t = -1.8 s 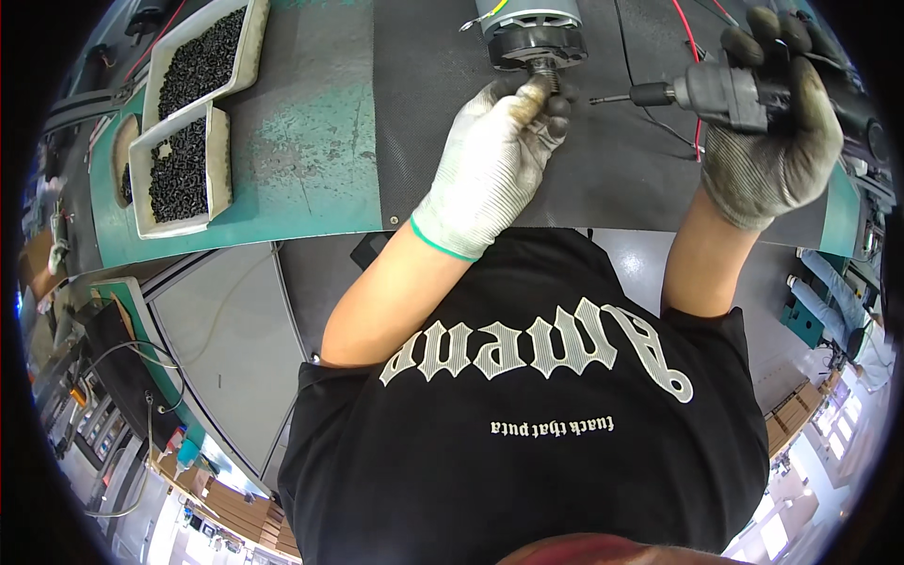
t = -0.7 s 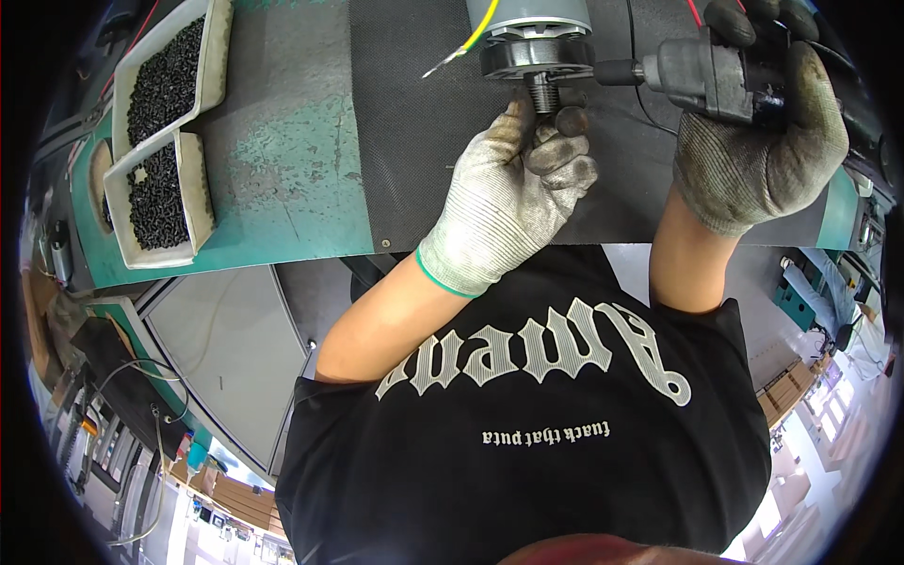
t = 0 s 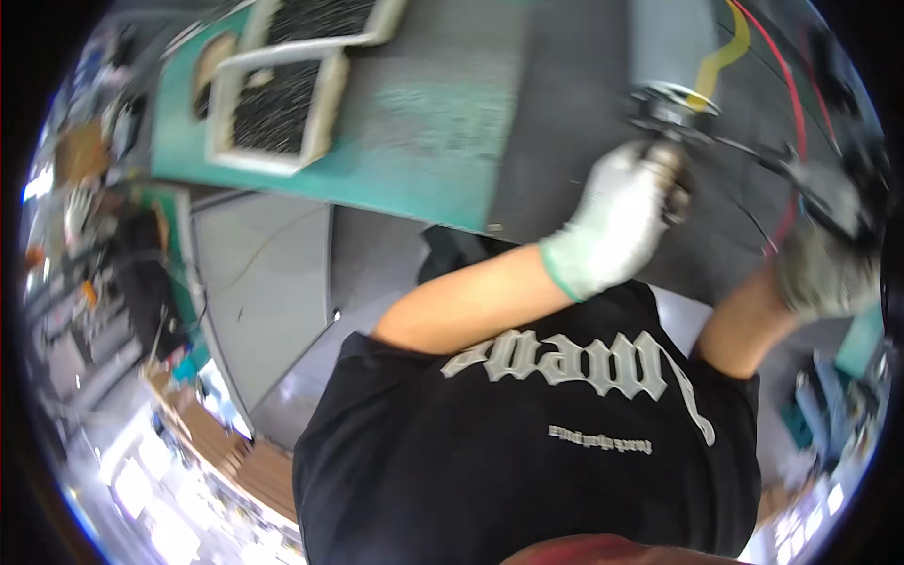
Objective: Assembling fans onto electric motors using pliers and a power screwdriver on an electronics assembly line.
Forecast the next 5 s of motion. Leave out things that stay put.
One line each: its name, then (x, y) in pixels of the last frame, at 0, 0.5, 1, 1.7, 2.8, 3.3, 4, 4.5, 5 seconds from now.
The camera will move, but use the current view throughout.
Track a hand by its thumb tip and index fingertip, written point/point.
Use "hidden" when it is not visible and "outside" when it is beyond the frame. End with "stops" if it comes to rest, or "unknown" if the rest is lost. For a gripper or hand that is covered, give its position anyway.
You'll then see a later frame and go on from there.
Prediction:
grey and black power screwdriver: (833, 198) (817, 228) (828, 221) (816, 255) (815, 171) (798, 164) hidden hidden hidden
grey electric motor with black fan: (672, 49) (675, 45) (675, 45) (675, 45) (671, 79) (672, 80) (672, 68) (665, 27) (665, 27)
left hand: (673, 152)/(683, 172) (263, 77)/(245, 78) (263, 61)/(247, 64) (339, 108)/(327, 75) (644, 133)/(671, 140) (672, 150)/(667, 147) (649, 131)/(678, 148) (383, 125)/(388, 127) (218, 61)/(205, 62)

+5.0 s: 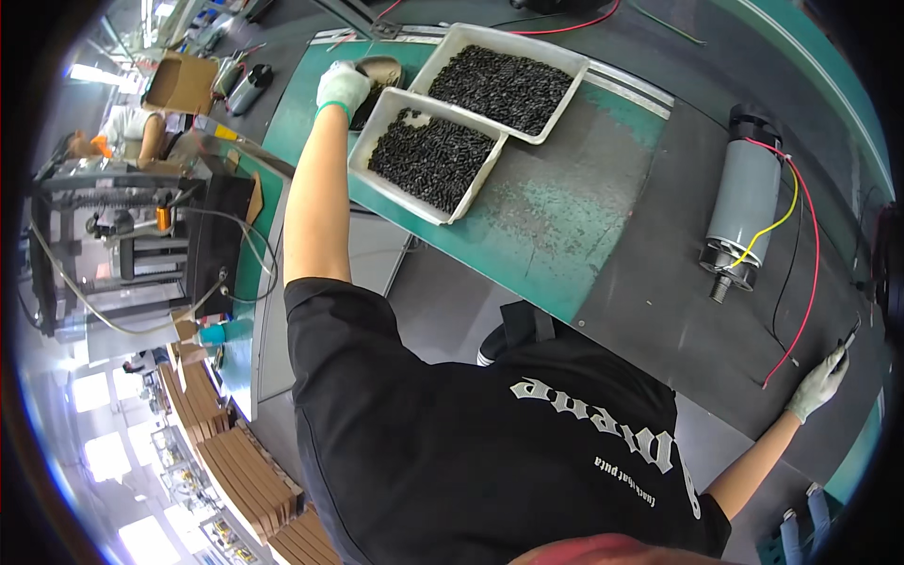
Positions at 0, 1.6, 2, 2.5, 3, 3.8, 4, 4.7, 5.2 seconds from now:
blue-handled pliers: (846, 347) (861, 368) (836, 383) (828, 357) (847, 209) (862, 392) (852, 375) (861, 321) (830, 332)
grey electric motor with black fan: (746, 198) (746, 198) (746, 198) (746, 198) (745, 183) (799, 288) (788, 316) (763, 341) (797, 298)
left hand: (369, 76)/(355, 69) (588, 99)/(599, 89) (795, 270)/(802, 256) (783, 265)/(784, 252) (774, 56)/(751, 46) (787, 374)/(858, 262) (771, 401)/(847, 293) (739, 428)/(799, 373) (744, 397)/(814, 334)
right hand: (840, 349)/(844, 347) (836, 363)/(858, 336) (822, 369)/(863, 319) (817, 368)/(858, 299) (839, 193)/(839, 186) (840, 410)/(872, 342) (851, 416)/(869, 333) (849, 331)/(869, 309) (783, 308)/(787, 270)

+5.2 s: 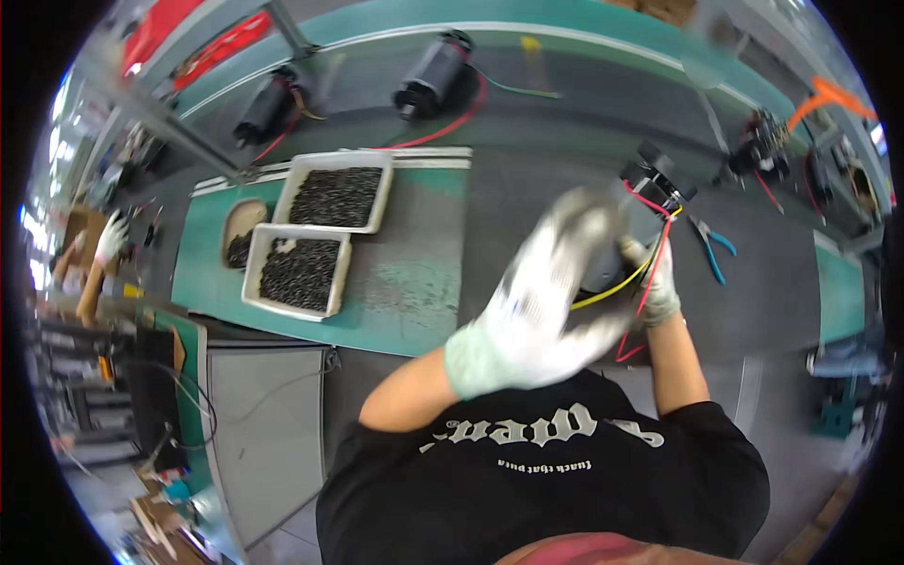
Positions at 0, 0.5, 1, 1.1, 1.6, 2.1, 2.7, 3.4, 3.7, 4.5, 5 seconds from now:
grey and black power screwdriver: (760, 145) (760, 145) (760, 145) (760, 145) (760, 145) (760, 145) (760, 145) (749, 172) (723, 252) (715, 229) (694, 236)
grey electric motor with black fan: (633, 226) (614, 70) (666, 111) stops
grey electric motor with black fan: (434, 75) (434, 75) (435, 68) (430, 64) (450, 59) (552, 173) (557, 180) stops
left hand: (605, 316)/(606, 226) (429, 328)/(417, 310) (428, 331)/(417, 307) (426, 332)/(416, 309) (428, 316)/(418, 305) (386, 264)/(376, 253) (298, 195)/(304, 174) (300, 193)/(309, 179) (303, 189)/(306, 169) (506, 229)/(517, 227) (579, 239)/(595, 250)
right hand: (623, 242)/(616, 214) (561, 54)/(575, 56) (391, 105)/(399, 106) (382, 102)/(386, 109) (439, 82)/(457, 82) (571, 244)/(589, 259) (730, 265)/(719, 255) (730, 177)/(730, 150) (705, 262)/(712, 208) (740, 205)/(726, 150) (724, 237)/(714, 176)

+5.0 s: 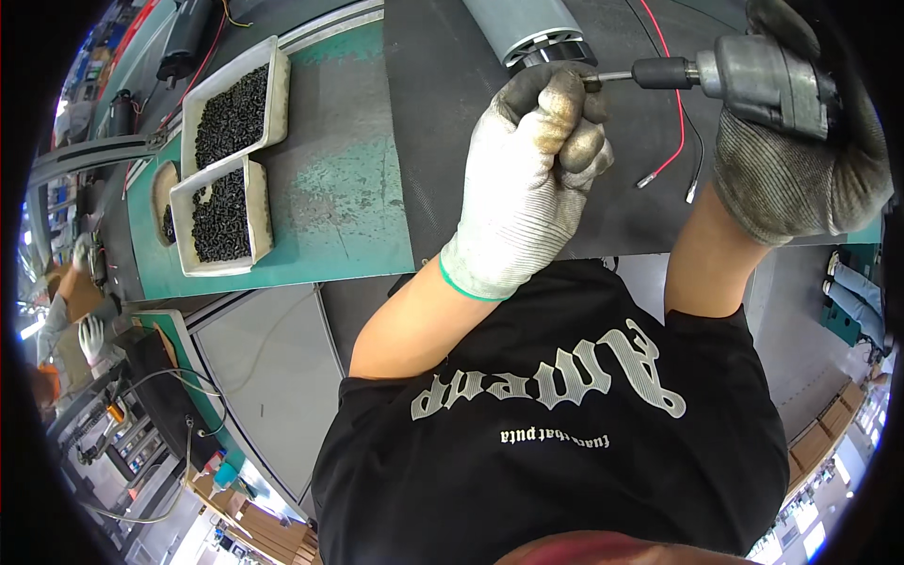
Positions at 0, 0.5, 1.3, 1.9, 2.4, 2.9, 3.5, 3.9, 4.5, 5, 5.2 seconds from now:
grey and black power screwdriver: (798, 92) (751, 120) (684, 48) (660, 45) (667, 49) (721, 85) (758, 118) (761, 118) (824, 134) (761, 129) (706, 59)
grey electric motor with black fan: (525, 20) (525, 20) (500, 48) (512, 46) (519, 46) (500, 9) (507, 21) stops
left hand: (559, 78)/(593, 94) (589, 160)/(598, 176) (493, 110)/(520, 107) (505, 103)/(549, 107) (514, 97)/(553, 108) (557, 120)/(542, 116) (206, 191)/(197, 196) (196, 195)/(220, 190) (499, 151)/(547, 142) (531, 135)/(558, 196) (510, 111)/(549, 130)

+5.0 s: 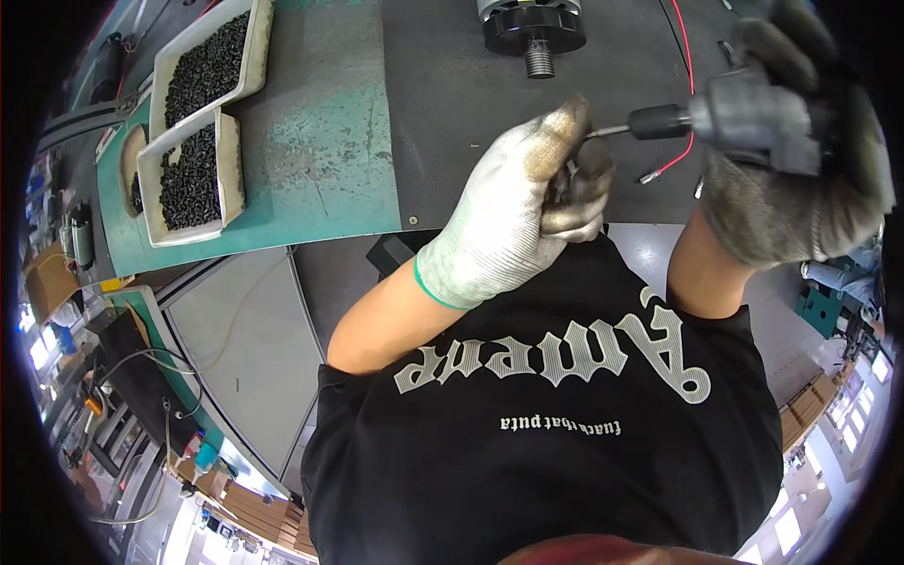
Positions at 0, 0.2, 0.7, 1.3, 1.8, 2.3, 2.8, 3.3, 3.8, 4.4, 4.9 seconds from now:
grey and black power screwdriver: (791, 124) (738, 38) (665, 0) outside (803, 65) (848, 104) hidden hidden hidden hidden hidden
blue-handled pliers: (743, 41) (743, 41) (743, 41) (743, 41) (743, 41) (743, 41) (743, 41) (743, 41) (828, 95) (688, 58) (687, 50)
grey electric motor with black fan: (531, 11) (531, 11) outside (527, 5) outside outside stops
left hand: (548, 90)/(572, 158) (516, 67)/(559, 90) (542, 65)/(573, 85) (548, 67)/(574, 87) (581, 90)/(569, 101) (388, 176)/(364, 163) (127, 200)/(125, 200) (153, 129)/(145, 129) (99, 162)/(106, 149) (502, 23)/(568, 3) (491, 29)/(566, 10)

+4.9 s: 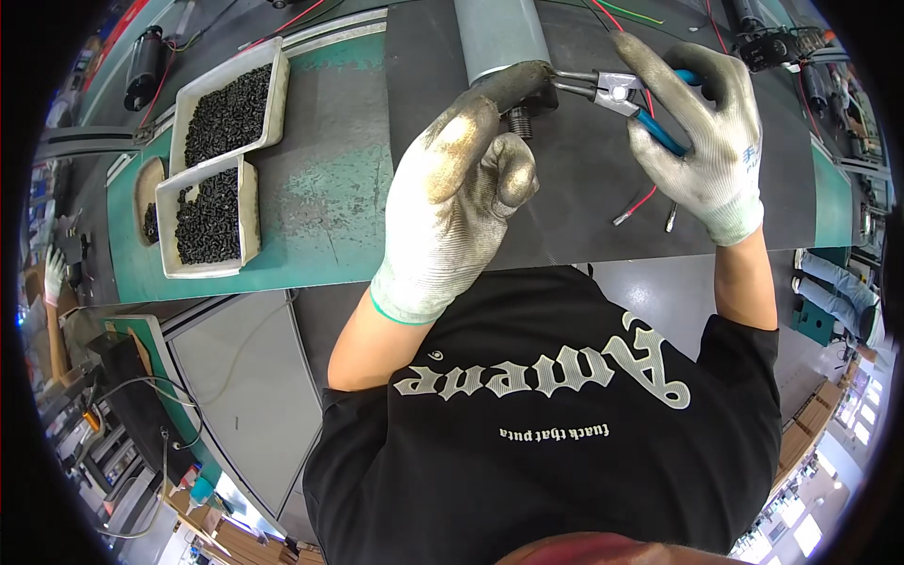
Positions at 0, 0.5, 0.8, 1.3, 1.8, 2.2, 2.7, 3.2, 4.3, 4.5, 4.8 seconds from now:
blue-handled pliers: (626, 95) (618, 80) (619, 83) (611, 76) outside outside (776, 88) (726, 23) (672, 55) (664, 60) (664, 60)
grey electric motor with black fan: (501, 35) (501, 35) (501, 35) (501, 35) (504, 29) (521, 46) (608, 97) (600, 112) outside stops
left hand: (467, 104)/(527, 76) (453, 78)/(519, 65) (459, 90)/(528, 76) (427, 65)/(509, 54) outside outside (614, 219)/outside (629, 227)/(608, 66) (376, 231)/(348, 207) (378, 225)/(357, 204) (372, 224)/(355, 206)
right hand: (653, 119)/(619, 44) (650, 106)/(612, 34) (650, 107)/(611, 38) (644, 84)/(618, 29) outside (653, 50)/(622, 14) (797, 169)/(732, 27) (718, 44)/outside outside outside outside

